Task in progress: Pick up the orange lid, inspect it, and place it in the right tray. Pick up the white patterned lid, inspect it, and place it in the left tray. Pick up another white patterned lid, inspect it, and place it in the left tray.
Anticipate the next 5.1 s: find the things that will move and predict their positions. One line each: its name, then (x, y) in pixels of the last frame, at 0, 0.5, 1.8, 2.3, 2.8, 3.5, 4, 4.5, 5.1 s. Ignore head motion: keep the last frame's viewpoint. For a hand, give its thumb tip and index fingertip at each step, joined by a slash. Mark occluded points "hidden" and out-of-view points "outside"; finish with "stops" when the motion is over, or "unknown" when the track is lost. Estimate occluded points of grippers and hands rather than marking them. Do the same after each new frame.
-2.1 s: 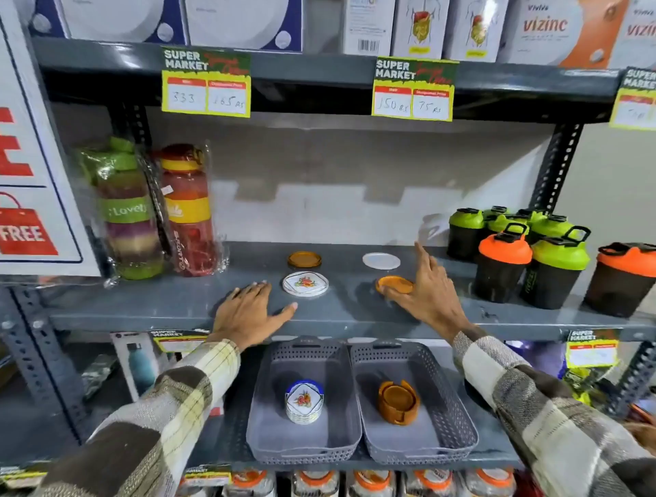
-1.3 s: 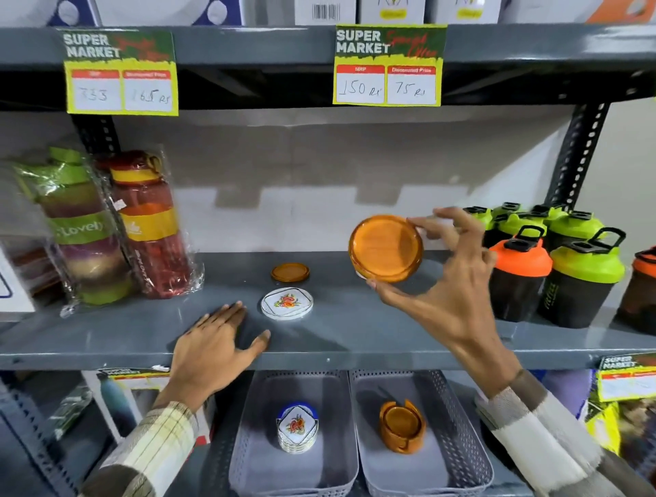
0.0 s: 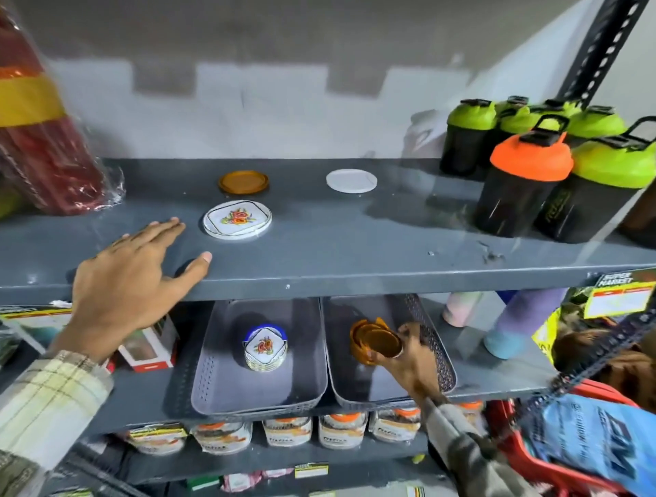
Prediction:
orange round lid: (381, 341) (371, 334) stops
white floral patterned lid: (237, 218) (237, 218) (226, 215) (193, 238) (72, 318) (260, 347) (259, 349) (260, 344) (252, 346)
left hand: (206, 252)/(178, 220) (206, 252)/(181, 221) (193, 256)/(176, 221) (191, 259)/(174, 231) (191, 257)/(173, 225) (191, 258)/(177, 226) stops
right hand: (364, 357)/(397, 336) (361, 349)/(385, 324) (200, 239)/(243, 167) unknown

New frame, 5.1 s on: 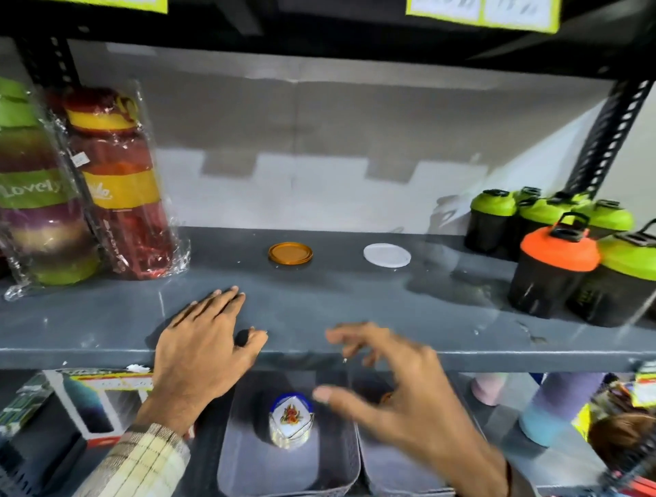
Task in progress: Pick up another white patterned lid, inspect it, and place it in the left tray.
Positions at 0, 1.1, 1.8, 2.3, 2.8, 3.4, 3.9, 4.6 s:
white floral patterned lid: (386, 255) (369, 227) (469, 228) (382, 432) (301, 445) (288, 426) (287, 421) (286, 415)
right hand: (316, 397)/(327, 334) (356, 226)/(388, 197) (537, 192)/(388, 195) (407, 399)/(362, 401) (319, 439)/(317, 439) (288, 437)/(311, 423) (276, 457)/(298, 373) (270, 452)/(287, 378)

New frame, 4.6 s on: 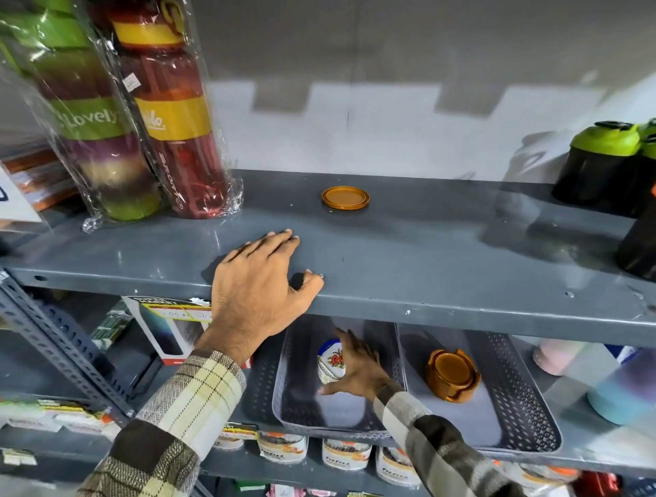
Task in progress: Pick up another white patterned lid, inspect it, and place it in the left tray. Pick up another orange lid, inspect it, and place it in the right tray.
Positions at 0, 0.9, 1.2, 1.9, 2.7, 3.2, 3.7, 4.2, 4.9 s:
orange round lid: (345, 198) (340, 192) (344, 192) (395, 120) (621, 296) (488, 401) (468, 378) (468, 368) (465, 369)
right hand: (319, 392)/(335, 326) (327, 201)/(352, 165) (332, 203)/(357, 170) (389, 157)/(422, 81) (604, 260)/(487, 264) (505, 399)/(484, 393) (475, 380)/(471, 378) (473, 374)/(481, 378) (452, 396)/(451, 338)

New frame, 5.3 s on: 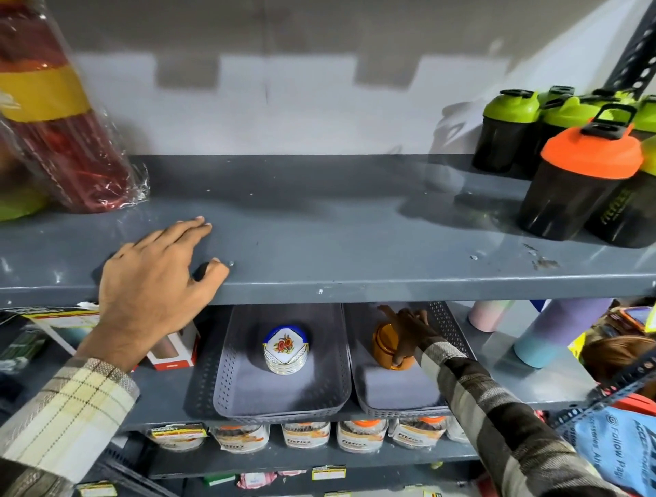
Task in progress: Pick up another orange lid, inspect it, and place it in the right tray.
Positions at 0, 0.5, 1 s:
orange round lid: (390, 338) (379, 337) (368, 336)
right hand: (400, 362)/(383, 304) (329, 366)/(319, 304) (290, 376)/(266, 332)

